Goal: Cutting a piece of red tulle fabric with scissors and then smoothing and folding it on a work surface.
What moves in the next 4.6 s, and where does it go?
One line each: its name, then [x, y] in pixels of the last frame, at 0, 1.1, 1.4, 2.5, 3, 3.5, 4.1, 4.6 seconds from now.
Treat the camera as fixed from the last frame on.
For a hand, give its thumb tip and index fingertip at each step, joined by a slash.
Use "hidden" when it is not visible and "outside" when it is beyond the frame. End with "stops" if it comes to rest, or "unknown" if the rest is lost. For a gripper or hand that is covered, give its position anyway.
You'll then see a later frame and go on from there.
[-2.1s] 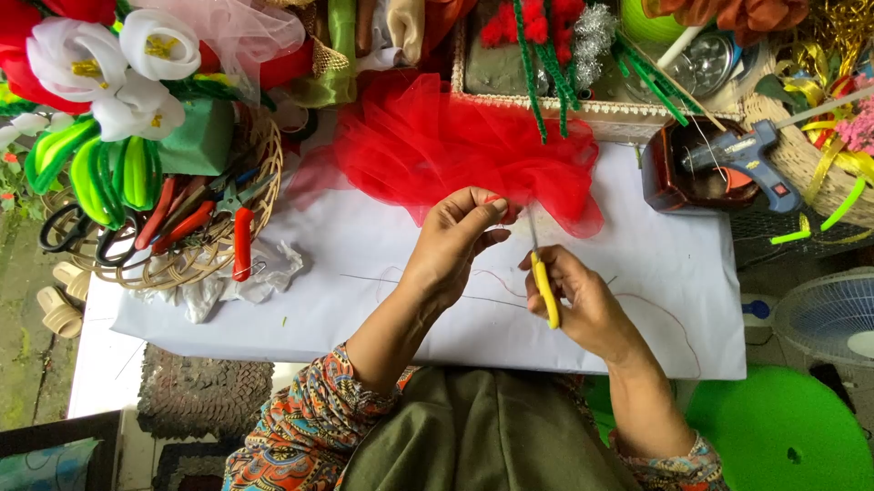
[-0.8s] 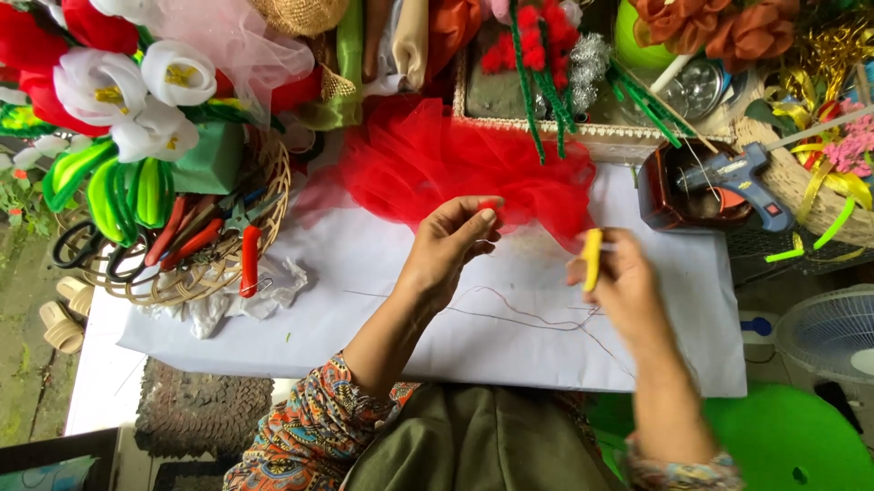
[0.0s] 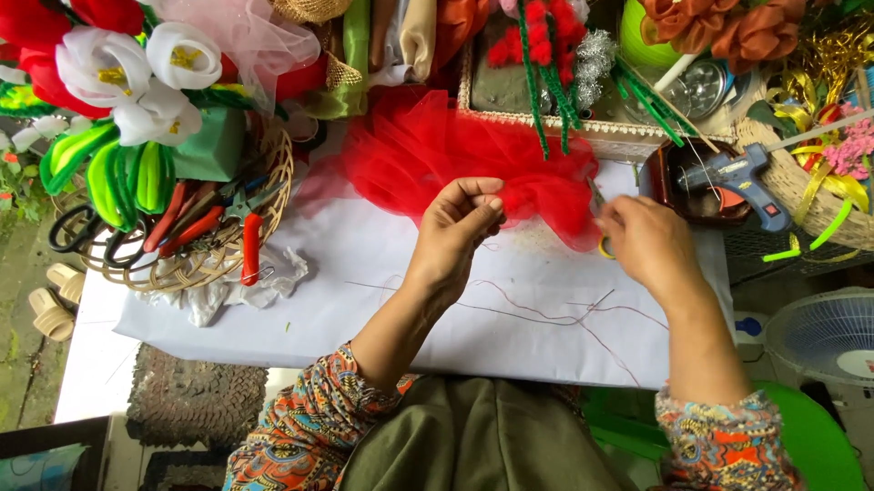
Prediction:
small red tulle piece: [500, 202] outside hidden hidden hidden hidden hidden hidden
long red thread: [560, 319] [560, 319] [560, 319] [560, 319] [596, 317] [570, 322] [568, 324] [571, 317]
left hand: [501, 203]/[499, 185] [384, 291]/[381, 268] [386, 284]/[385, 264] [438, 353]/[437, 349] [436, 297]/[438, 276] [477, 284]/[476, 278] [476, 279]/[473, 278] [495, 305]/[492, 298]
right hand: [603, 223]/[605, 218] [579, 4]/[582, 1] [558, 25]/[550, 22] [534, 305]/[535, 298] [513, 295]/[514, 289] [610, 302]/[622, 308] [619, 295]/[619, 298] [611, 311]/[615, 307]

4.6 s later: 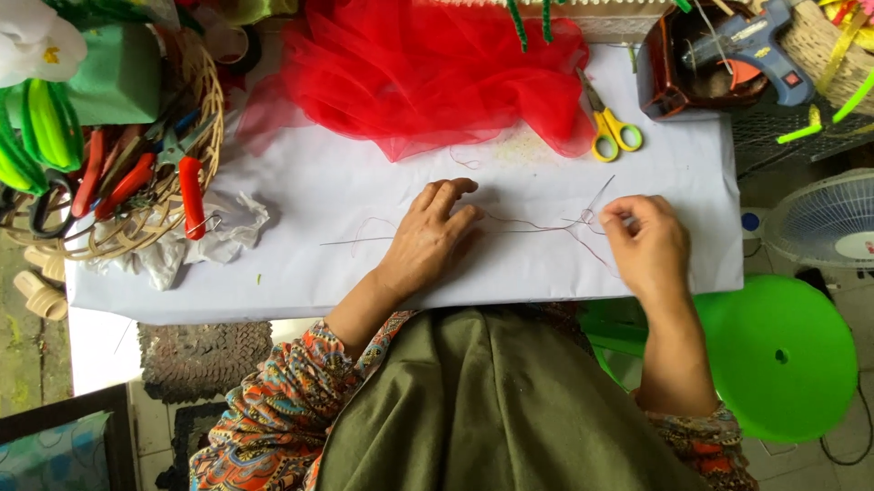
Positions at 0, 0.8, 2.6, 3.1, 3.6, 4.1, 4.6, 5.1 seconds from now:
long red thread: [563, 228] [567, 231] [504, 219] [537, 212] [564, 206] [547, 210] [543, 220] [537, 223]
left hand: [478, 225]/[475, 219] [490, 252]/[506, 218] [479, 120]/[487, 136] [377, 148]/[379, 153] [398, 186]/[403, 190] [387, 172]/[395, 182] [327, 131]/[333, 141] [398, 160]/[405, 170]
right hand: [607, 218]/[612, 213] [607, 211]/[603, 198] [740, 88]/[741, 84] unknown

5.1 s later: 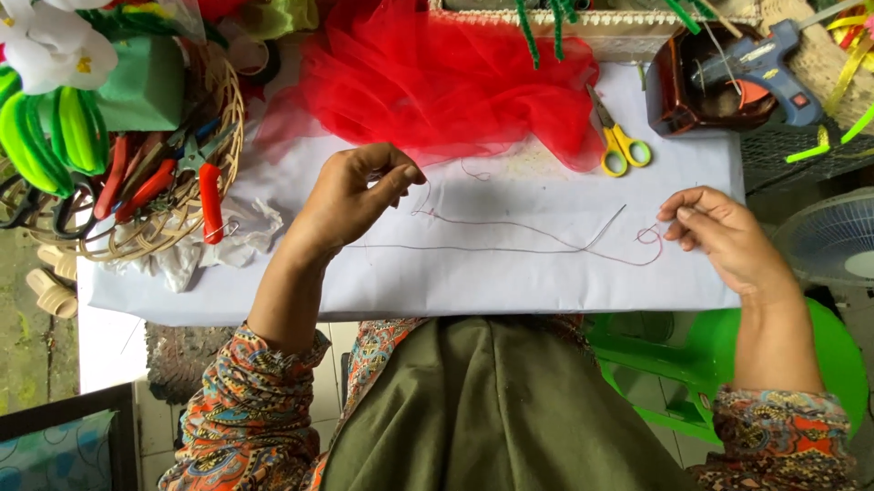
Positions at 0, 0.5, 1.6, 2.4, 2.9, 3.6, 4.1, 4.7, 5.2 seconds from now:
long red thread: [546, 235] [516, 227] [625, 255] [519, 230] [518, 233] [647, 240] [654, 235] [652, 232] [647, 230]
left hand: [412, 171]/[418, 181] [491, 170]/[492, 175] [463, 204]/[460, 209] [444, 178]/[471, 171] [475, 195]/[488, 192] [484, 201]/[484, 211] [494, 222]/[488, 227] [494, 198]/[481, 215] [502, 210]/[502, 210]
right hand: [679, 214]/[669, 210] [509, 185]/[502, 149] [470, 211]/[467, 177] [518, 166]/[518, 170] [504, 164]/[507, 169] [489, 207]/[479, 213] [512, 194]/[507, 212] [515, 196]/[511, 206] [516, 187]/[513, 198]

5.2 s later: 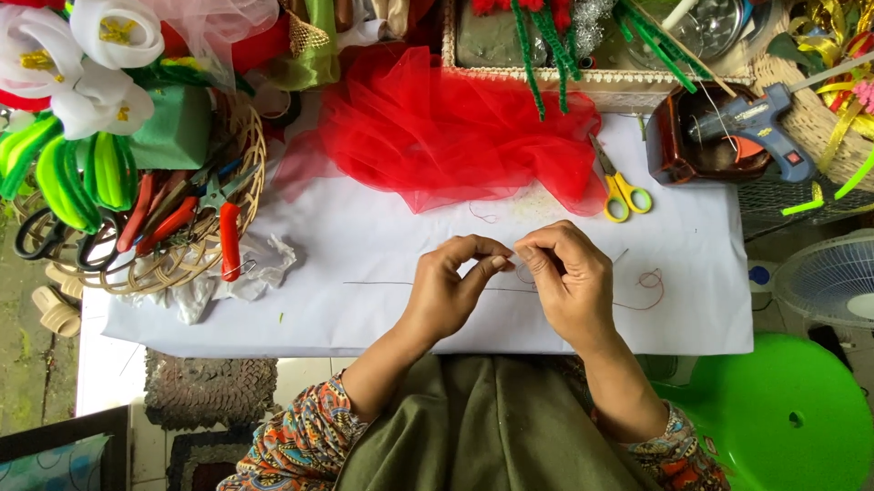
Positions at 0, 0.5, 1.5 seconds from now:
long red thread: [647, 286] [650, 286] [539, 269]
left hand: [508, 259]/[508, 259] [491, 265]/[496, 265] [354, 208]/[356, 212]
right hand: [522, 240]/[519, 250] [516, 253]/[508, 265] [627, 264]/[619, 250]

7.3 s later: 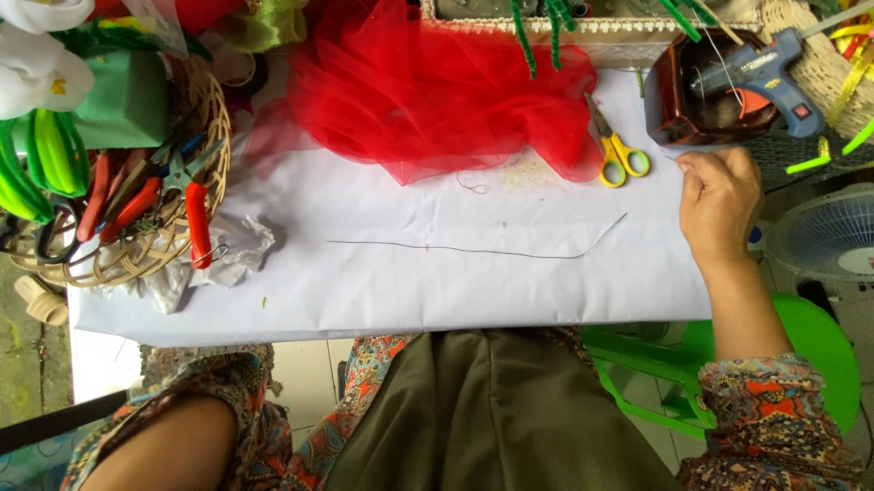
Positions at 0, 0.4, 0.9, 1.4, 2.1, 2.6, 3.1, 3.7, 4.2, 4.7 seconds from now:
large red tulle fabric: [440, 100] [440, 100] [440, 100] [445, 102] [427, 122] [432, 132] stops
thin dark wire: [481, 251] [481, 251] [481, 251] [481, 251] [481, 251] [502, 312] [759, 26] hidden hidden hidden
long red thread: [669, 157] [671, 154] [689, 177] [711, 211] stops
crumpled clear plastic wrap: [202, 269] [202, 269] [202, 269] [202, 269] [202, 269] [202, 269] [202, 269] [202, 269] [172, 289] [124, 294]
left hand: [470, 448]/[490, 445] [426, 350]/[447, 312] [417, 272]/[420, 241] [378, 176]/[382, 155] [337, 214]/[341, 159] [332, 239]/[333, 205] [324, 242]/[321, 205] [344, 260]/[350, 209] [288, 274]/[245, 251] [183, 277]/[187, 268]
right hand: [695, 170]/[681, 160] [696, 168]/[681, 162] [721, 172]/[715, 157] [617, 171]/[621, 146] [555, 239]/[555, 225] [619, 306]/[613, 310] [798, 56]/[787, 47] [673, 17]/outside [611, 177]/[604, 154] [597, 179]/[604, 159]

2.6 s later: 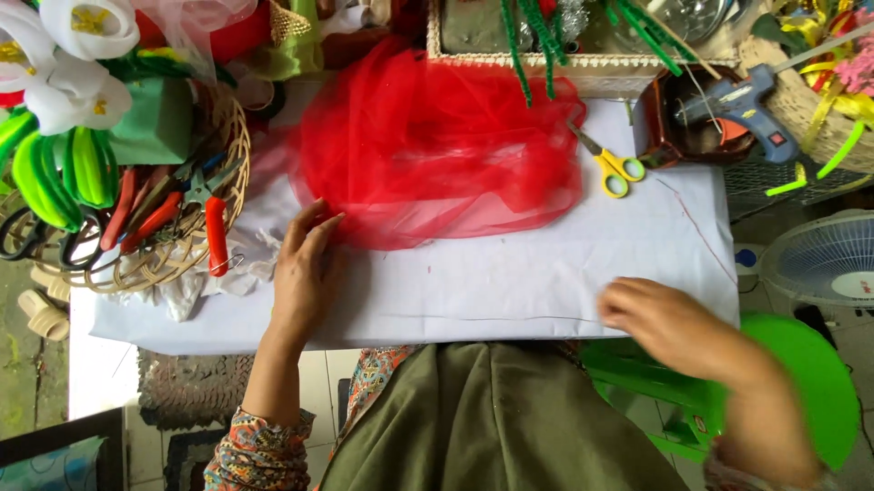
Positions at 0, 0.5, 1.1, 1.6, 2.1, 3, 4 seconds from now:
thin dark wire: [498, 318] [718, 63] hidden hidden hidden hidden hidden
crumpled clear plastic wrap: [205, 284] [205, 284] [205, 284] [184, 297] [135, 303] hidden hidden
left hand: [338, 251]/[341, 218] [331, 253]/[330, 218] [349, 271]/[357, 222] [295, 283]/[256, 261] [194, 286]/[198, 278] [195, 273]/[134, 264] [380, 267]/[363, 241]
right hand: [611, 318]/[605, 322] [763, 89]/[753, 81] [652, 54]/[648, 35] [601, 196]/[594, 175] [588, 198]/[594, 179] [589, 198]/[590, 181] [596, 200]/[607, 181]

